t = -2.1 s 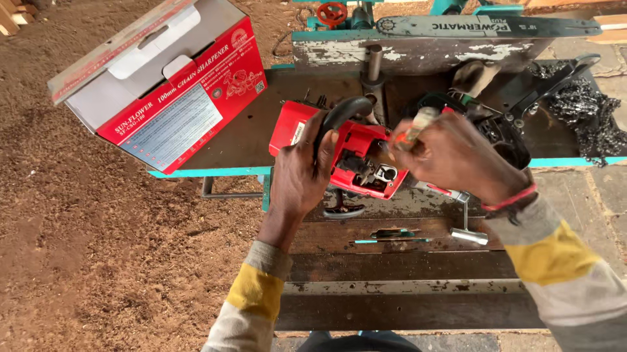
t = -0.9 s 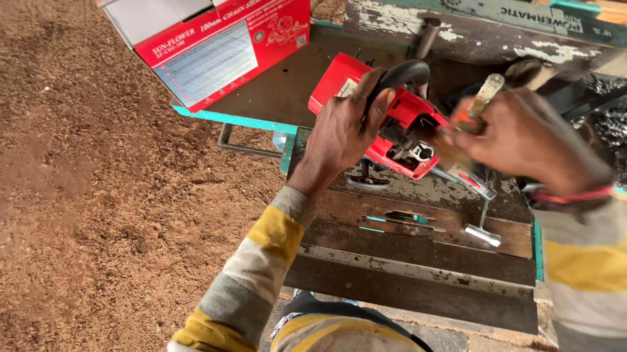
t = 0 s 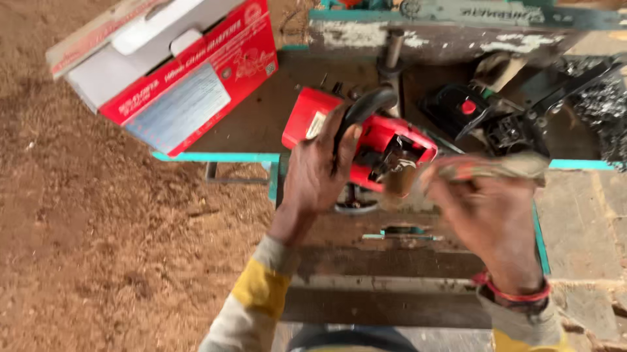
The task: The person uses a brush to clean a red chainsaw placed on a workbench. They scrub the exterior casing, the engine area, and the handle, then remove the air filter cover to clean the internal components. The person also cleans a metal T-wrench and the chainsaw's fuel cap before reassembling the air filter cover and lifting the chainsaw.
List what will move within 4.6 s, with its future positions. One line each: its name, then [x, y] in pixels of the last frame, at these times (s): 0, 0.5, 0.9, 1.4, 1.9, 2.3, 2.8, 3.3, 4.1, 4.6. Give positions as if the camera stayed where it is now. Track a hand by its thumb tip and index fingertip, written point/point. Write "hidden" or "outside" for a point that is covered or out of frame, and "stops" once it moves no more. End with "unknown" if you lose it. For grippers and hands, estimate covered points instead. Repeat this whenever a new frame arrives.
red chainsaw: [370, 147] [373, 147] [374, 148] [373, 145] [372, 140] [370, 136] [371, 125] [367, 139] [365, 147] [369, 147]
paintbrush with orange handle: [456, 172] [432, 203] [421, 201] [426, 202] [430, 203] [440, 199] [460, 167] [456, 150] [465, 144] [472, 231]
left hand: [357, 129]/[346, 101] [353, 124]/[346, 96] [356, 115]/[348, 92] [355, 113]/[349, 89] [359, 109]/[353, 87] [361, 92]/[352, 79] [358, 86]/[347, 75] [351, 115]/[348, 91] [353, 122]/[344, 97] [357, 119]/[352, 99]
right hand: [422, 174]/[427, 176] [421, 198]/[424, 193] [417, 198]/[404, 182] [432, 198]/[414, 170] [431, 204]/[419, 184] [424, 196]/[418, 186] [436, 178]/[434, 168] [446, 154]/[449, 151] [450, 162]/[448, 148] [477, 226]/[456, 218]

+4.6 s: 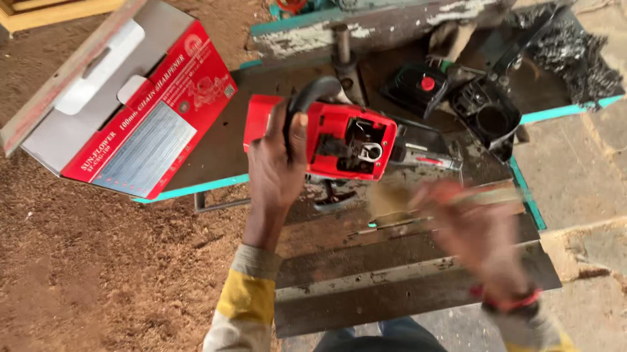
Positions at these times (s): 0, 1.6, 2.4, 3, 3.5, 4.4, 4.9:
paintbrush with orange handle: [441, 198] [581, 310] [390, 249] [455, 230] [448, 199] [425, 300] [469, 246]
metal T-wrench: [465, 203] [465, 203] [423, 164] [297, 161] [282, 170] [359, 229] [353, 231]
left hand: [301, 118]/[294, 101] [359, 137]/[359, 117] [408, 177]/[403, 169] [271, 168]/[286, 158] [259, 173]/[273, 166] [338, 223]/[348, 227] [344, 230]/[344, 232]
right hand: [444, 192]/[425, 189] [504, 295]/[508, 284] [389, 277]/[384, 263] [457, 226]/[461, 212] [415, 223]/[418, 208] [430, 294]/[431, 277] [445, 253]/[443, 239]

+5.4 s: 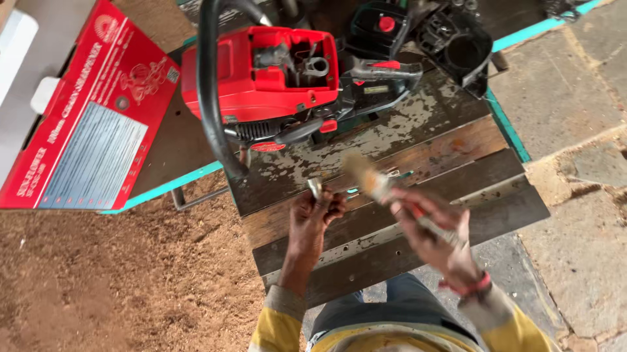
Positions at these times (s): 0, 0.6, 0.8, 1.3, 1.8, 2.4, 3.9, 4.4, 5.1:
red chainsaw: [281, 83] [281, 83] [281, 83] [281, 83] [281, 83] [281, 83] [276, 63] [280, 65] [279, 58]
paintbrush with orange handle: [402, 199] [525, 179] [497, 180] [498, 175] [576, 124] [477, 118] outside [326, 24] [326, 3]
metal T-wrench: [321, 189] [392, 181] [392, 179] [410, 185] [380, 175] [393, 157] stops
left hand: [329, 193]/[337, 194] [385, 180]/[389, 180] [389, 180]/[392, 182] [396, 204]/[415, 189] [363, 188]/[378, 182] [363, 148]/[363, 116] outside outside outside
right hand: [410, 217]/[407, 198] [515, 181]/[514, 171] [509, 190]/[510, 178] [519, 176]/[511, 177] [555, 125]/[544, 109] [474, 123]/[473, 107] [352, 1]/outside [315, 25]/[310, 18] [312, 12]/outside

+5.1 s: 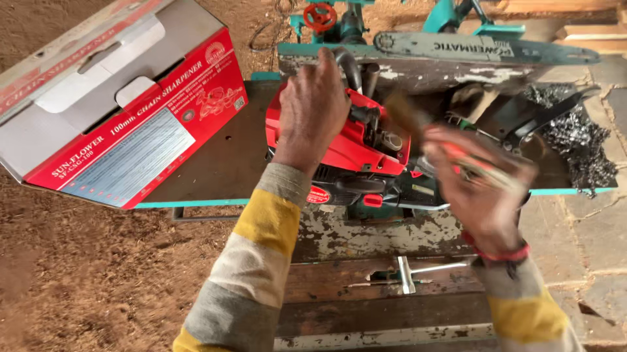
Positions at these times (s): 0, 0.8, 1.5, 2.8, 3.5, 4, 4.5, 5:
red chainsaw: [353, 142] [356, 148] [359, 148] [349, 148] stops
paintbrush with orange handle: [451, 149] [476, 139] [438, 124] [406, 100] [507, 131] [476, 134] [537, 185] [563, 239]
left hand: [335, 78]/[321, 51] [340, 74]/[324, 65] [336, 84]/[321, 64] [332, 97]/[318, 65] [329, 102]/[316, 71] [330, 104]/[317, 75] [480, 221]/[461, 169] [529, 302]/[526, 273]
right hand: [434, 148]/[438, 139] [446, 141]/[445, 132] [437, 124]/[438, 117] [407, 97]/[408, 92] [469, 138]/[473, 132] [454, 136]/[459, 140] [512, 191]/[505, 182] [562, 232]/[551, 227]

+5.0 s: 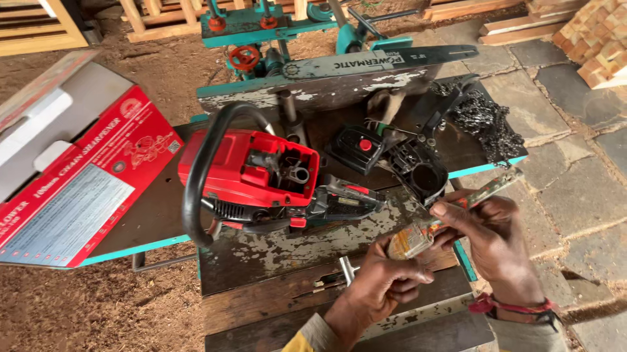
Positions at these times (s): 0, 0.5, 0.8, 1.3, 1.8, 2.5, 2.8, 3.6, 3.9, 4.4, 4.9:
red chainsaw: [266, 178] [266, 178] [277, 175] [281, 173] [279, 181] [282, 181] [286, 182] [273, 180] [275, 184] [282, 181] [284, 189]
paintbrush with orange handle: [446, 217] [438, 151] [368, 111] [328, 133] [465, 203] [387, 204] [320, 258] [258, 232] [314, 100] [304, 95] [366, 67]
left hand: [427, 278]/[424, 253] [314, 177]/[305, 174] [250, 115]/[229, 112] [248, 109]/[232, 101] [248, 118]/[238, 93] [247, 133]/[241, 121] [244, 130]/[245, 126] [193, 179]/[208, 157] [182, 162]/[196, 139] [202, 124]/[219, 120] [248, 155]/[233, 166]
right hand: [445, 212]/[439, 209] [451, 148]/[451, 140] [348, 115]/[349, 109] [326, 142]/[325, 142] [458, 200]/[457, 192] [397, 213]/[399, 208] [321, 256]/[317, 246] [251, 243]/[243, 226] [291, 102]/[294, 99] [289, 101]/[292, 104] [365, 56]/[366, 50]

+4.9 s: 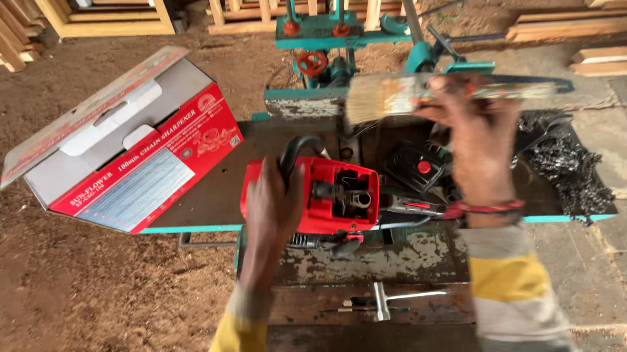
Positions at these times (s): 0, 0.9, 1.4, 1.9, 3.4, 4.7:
red chainsaw: [328, 200] [320, 221] [311, 226] [318, 246] [353, 249] [361, 252]
paintbrush with orange handle: [441, 95] [378, 203] [446, 180] [307, 156] outside [483, 328]
left hand: [299, 166]/[283, 175] [299, 225]/[291, 219] [303, 225]/[293, 220] [331, 303]/[308, 275] [302, 223]/[296, 220] [353, 270]/[332, 258]
right hand: [442, 84]/[444, 77] [380, 211]/[361, 194] [453, 194]/[442, 182] [326, 145]/[322, 140] outside [437, 250]/[426, 252]

